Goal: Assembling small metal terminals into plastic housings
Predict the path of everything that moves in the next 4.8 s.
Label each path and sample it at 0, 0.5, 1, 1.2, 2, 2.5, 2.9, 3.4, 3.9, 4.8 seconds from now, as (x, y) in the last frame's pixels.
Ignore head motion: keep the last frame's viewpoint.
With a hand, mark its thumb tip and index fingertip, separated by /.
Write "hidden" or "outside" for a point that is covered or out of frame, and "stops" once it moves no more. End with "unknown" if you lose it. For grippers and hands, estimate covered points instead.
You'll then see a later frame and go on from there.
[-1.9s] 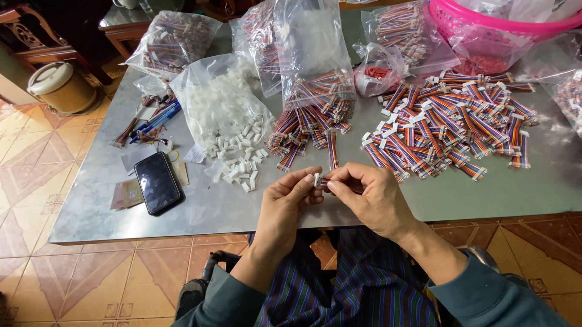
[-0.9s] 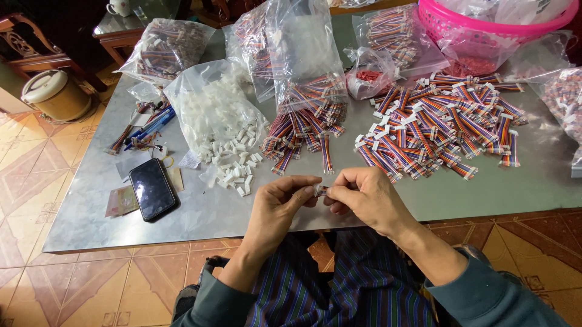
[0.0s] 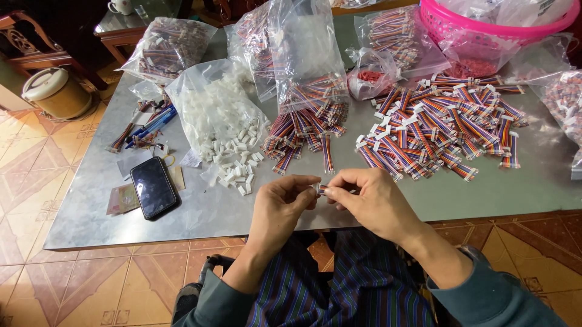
multicolored ribbon cable: (326, 190) (328, 193) (325, 189) (321, 191) (323, 190) (385, 145) stops
white plastic connector housing: (317, 189) (318, 192) (313, 187) (312, 187) (352, 150) (376, 129) stops
multicolored ribbon cable: (326, 153) (326, 153) (326, 153) (326, 153) (326, 153) (326, 153) (324, 160) (321, 180) (327, 192) (326, 210)
left hand: (314, 194)/(318, 181) (314, 193)/(317, 182) (309, 180)/(317, 181) (308, 181)/(314, 186) (311, 183)/(315, 193) (318, 190)/(317, 186) (301, 187)/(301, 176) (317, 197)/(319, 197) (328, 211)/(327, 215) (317, 201)/(316, 199)
right hand: (327, 190)/(326, 199) (323, 198)/(330, 205) (320, 196)/(323, 202) (316, 197)/(316, 195) (317, 197)/(316, 203) (379, 146)/(379, 136) (326, 158)/(315, 164) (335, 168)/(325, 159) (321, 197)/(324, 198) (318, 201)/(319, 206)

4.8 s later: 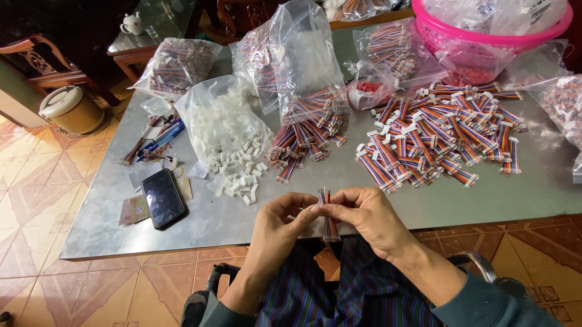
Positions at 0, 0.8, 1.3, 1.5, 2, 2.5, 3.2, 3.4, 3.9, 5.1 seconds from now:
multicolored ribbon cable: (327, 216) (331, 198) (329, 204) (330, 208) (327, 231) (336, 235) (329, 195) stops
white plastic connector housing: hidden hidden hidden hidden hidden hidden (246, 199) (246, 198) (278, 186) (318, 193)
left hand: (319, 207)/(318, 205) (330, 216)/(339, 217) (333, 222)/(339, 227) (333, 226)/(337, 239) (327, 208)/(321, 212) (324, 207)/(322, 211) (255, 206)/(245, 198) (262, 198)/(248, 198) (282, 193)/(279, 184) (313, 188)/(319, 187)
right hand: (319, 208)/(321, 212) (327, 196)/(326, 199) (323, 206)/(325, 212) (322, 205)/(326, 213) (317, 217)/(323, 229) (321, 218)/(332, 231) (320, 194)/(321, 202) (324, 198)/(326, 204) (329, 195)/(331, 200) (330, 196)/(328, 202)

